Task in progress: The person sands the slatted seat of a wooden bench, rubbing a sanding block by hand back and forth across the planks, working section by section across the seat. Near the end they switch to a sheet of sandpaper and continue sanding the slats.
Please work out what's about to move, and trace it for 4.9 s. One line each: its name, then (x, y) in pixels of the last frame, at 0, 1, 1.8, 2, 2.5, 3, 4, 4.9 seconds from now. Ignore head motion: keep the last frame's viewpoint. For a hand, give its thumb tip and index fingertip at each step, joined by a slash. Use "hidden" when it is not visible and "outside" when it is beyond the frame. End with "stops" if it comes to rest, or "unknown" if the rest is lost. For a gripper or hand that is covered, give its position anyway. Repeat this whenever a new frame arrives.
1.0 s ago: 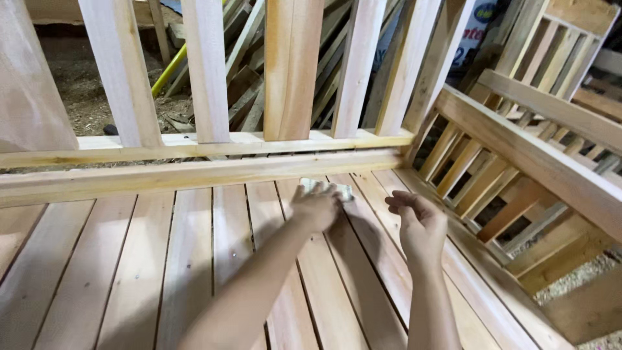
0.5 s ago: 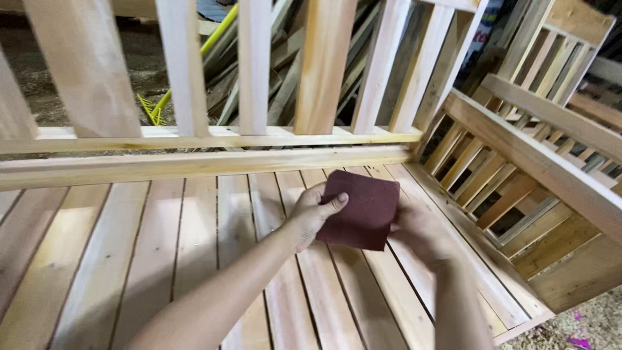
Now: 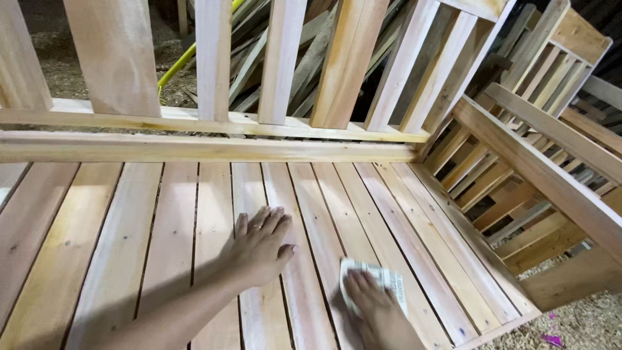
maroon sandpaper sheet with white printed backing: (373, 285) (351, 214) (378, 267) outside (381, 246) (376, 247) (400, 326) (333, 206)
left hand: (291, 243)/(284, 217) (299, 241)/(294, 212) (300, 247)/(293, 215) (301, 250)/(292, 218) (301, 249)/(293, 216) (302, 248)/(295, 216) (302, 253)/(295, 221) (301, 246)/(296, 217)
right hand: (358, 305)/(347, 270) (323, 222)/(327, 215) (358, 292)/(360, 261) outside/(387, 328) (353, 255)/(360, 235) (357, 267)/(358, 245) (379, 349)/(372, 315) (302, 203)/(307, 193)

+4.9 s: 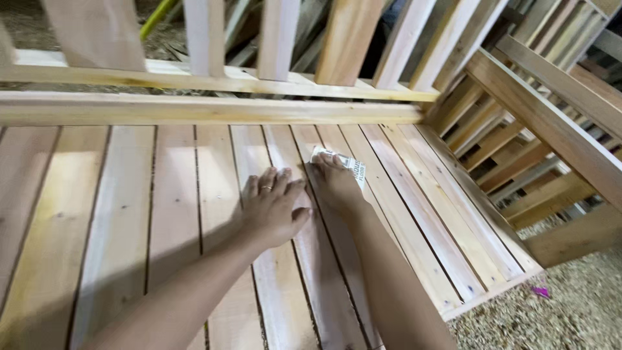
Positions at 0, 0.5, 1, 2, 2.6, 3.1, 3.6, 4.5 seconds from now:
maroon sandpaper sheet with white printed backing: (339, 167) (356, 235) (371, 277) (332, 259) (356, 310) (288, 265) (255, 163) (283, 269)
left hand: (307, 210)/(299, 180) (295, 203)/(277, 171) (292, 202)/(275, 173) (245, 196)/(228, 164) (244, 194)/(231, 165) (206, 183)/(203, 163) (197, 185)/(195, 158) (204, 185)/(197, 158)
right hand: (306, 165)/(310, 154) (341, 263)/(334, 234) (373, 314)/(345, 280) (318, 289)/(302, 262) (337, 342)/(323, 305) (275, 304)/(255, 272) (244, 166)/(243, 153) (287, 230)/(288, 259)

